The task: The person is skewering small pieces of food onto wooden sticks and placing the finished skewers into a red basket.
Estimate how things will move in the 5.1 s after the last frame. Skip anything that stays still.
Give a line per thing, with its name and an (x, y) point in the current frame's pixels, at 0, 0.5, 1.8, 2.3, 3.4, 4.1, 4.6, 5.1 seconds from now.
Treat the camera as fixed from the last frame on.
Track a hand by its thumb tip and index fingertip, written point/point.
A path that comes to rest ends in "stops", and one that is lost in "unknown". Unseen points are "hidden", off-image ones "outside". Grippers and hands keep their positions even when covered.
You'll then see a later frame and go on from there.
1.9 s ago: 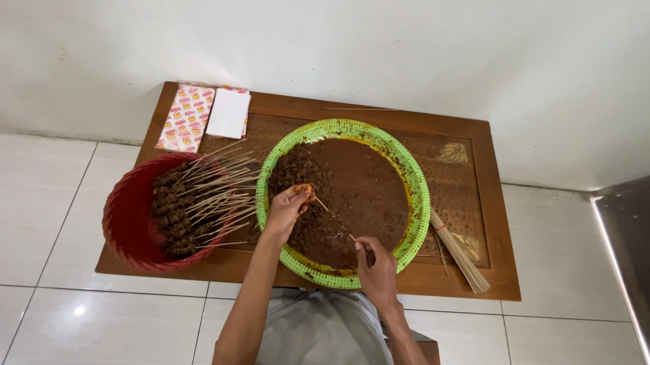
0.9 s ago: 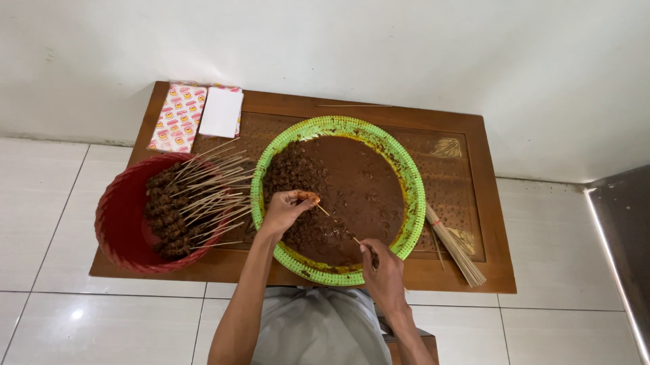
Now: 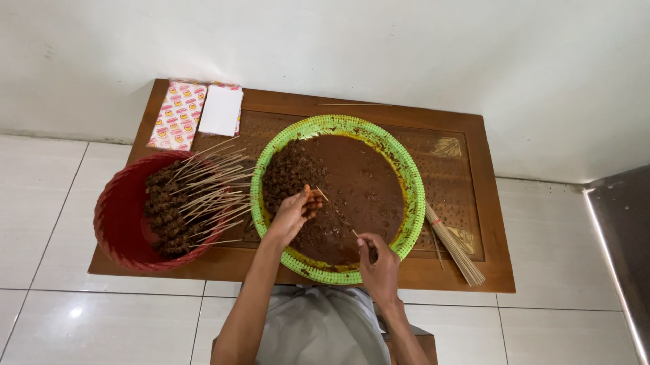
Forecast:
wooden skewer with meat: (344, 221) (353, 221) (338, 211) (341, 210) (343, 214) (346, 220) (343, 207) (348, 202)
marinated meat piece: hidden (299, 200) (307, 177) (310, 177) (308, 182) (308, 188) (320, 183) hidden
left hand: (310, 189)/(323, 193) (303, 205)/(306, 197) (302, 177)/(305, 171) (304, 175)/(307, 171) (307, 184)/(306, 172) (308, 191)/(308, 176) (320, 190)/(317, 174) (293, 220)/(291, 207)
right hand: (361, 242)/(358, 239) (370, 246)/(368, 242) (352, 228)/(350, 227) (358, 226)/(352, 220) (359, 234)/(355, 224) (364, 235)/(359, 226) (361, 223)/(354, 215) (365, 222)/(359, 217)

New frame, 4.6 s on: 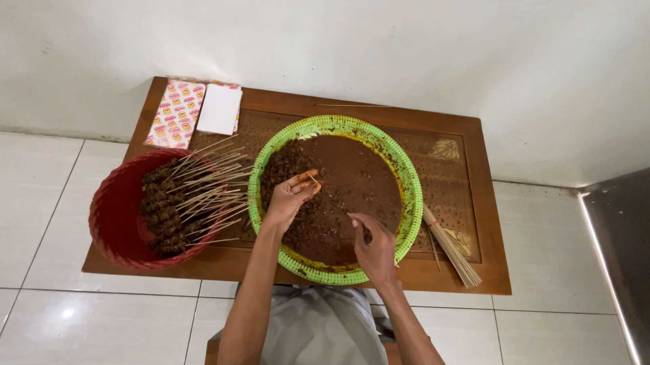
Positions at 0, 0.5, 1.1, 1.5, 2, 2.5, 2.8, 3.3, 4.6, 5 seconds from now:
wooden skewer with meat: (341, 206) (346, 201) (345, 205) (336, 213) (336, 213) (335, 212) (336, 214) (335, 212) (328, 192) (329, 186)
marinated meat piece: hidden hidden (294, 218) (303, 181) (305, 180) (306, 177) (308, 179) (308, 180) hidden hidden
left hand: (318, 188)/(315, 173) (290, 219)/(288, 207) (296, 224)/(295, 211) (299, 179)/(303, 177) (303, 178)/(307, 174) (303, 177)/(306, 170) (304, 177)/(308, 173) (306, 177)/(309, 174) (299, 184)/(297, 177) (279, 196)/(280, 175)
right hand: (359, 222)/(352, 214) (363, 222)/(357, 216) (363, 225)/(357, 220) (352, 234)/(349, 227) (351, 233)/(348, 225) (349, 233)/(346, 226) (350, 234)/(347, 226) (349, 232)/(347, 223) (343, 210)/(339, 205) (342, 200)/(339, 196)

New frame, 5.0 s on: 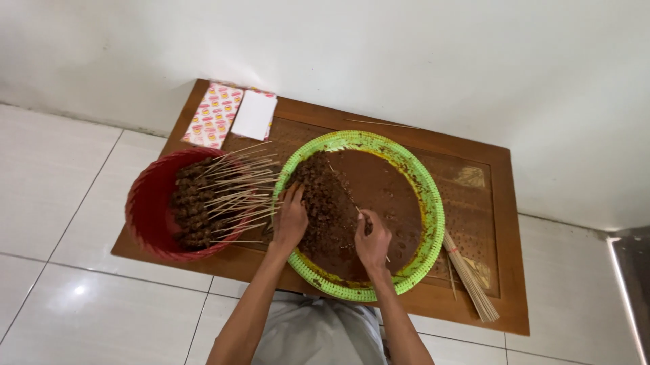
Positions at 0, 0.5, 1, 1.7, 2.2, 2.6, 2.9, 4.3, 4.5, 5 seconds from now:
wooden skewer with meat: (350, 200) (350, 201) (352, 213) (348, 223) (349, 223) (350, 222) (348, 221) hidden hidden hidden
marinated meat piece: hidden (302, 187) (311, 189) (322, 188) (323, 190) (326, 192) (324, 188) hidden hidden hidden
left hand: (301, 204)/(304, 184) (305, 194)/(303, 182) (309, 190)/(307, 186) (318, 184)/(322, 182) (325, 188)/(323, 184) (325, 193)/(327, 187) (323, 191)/(325, 187) (311, 212)/(310, 203) (312, 214)/(310, 206) (311, 218)/(312, 210)
right hand: (362, 215)/(360, 211) (362, 218)/(359, 213) (366, 230)/(363, 224) (363, 239)/(359, 232) (365, 240)/(360, 234) (365, 239)/(362, 233) (364, 239)/(361, 234) (359, 183)/(354, 175) (457, 230)/(456, 226) (498, 303)/(485, 295)

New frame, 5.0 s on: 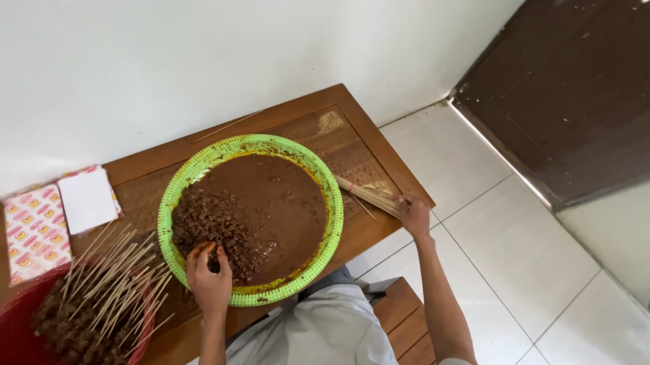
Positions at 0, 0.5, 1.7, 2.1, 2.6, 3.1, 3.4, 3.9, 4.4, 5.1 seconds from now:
bundle of wooden skewers: (367, 196) (373, 201) (357, 190) (352, 189) (348, 186) (342, 179) (344, 187) (340, 183) (346, 197) (345, 195)
right hand: (405, 200)/(394, 202) (404, 211)/(405, 210) (380, 199)/(381, 199) (373, 201)/(376, 205) (381, 196)/(382, 200) (371, 202)/(370, 200) (375, 214)/(360, 195) (367, 206)/(361, 202) (365, 212)/(357, 206) (350, 199)/(353, 201)

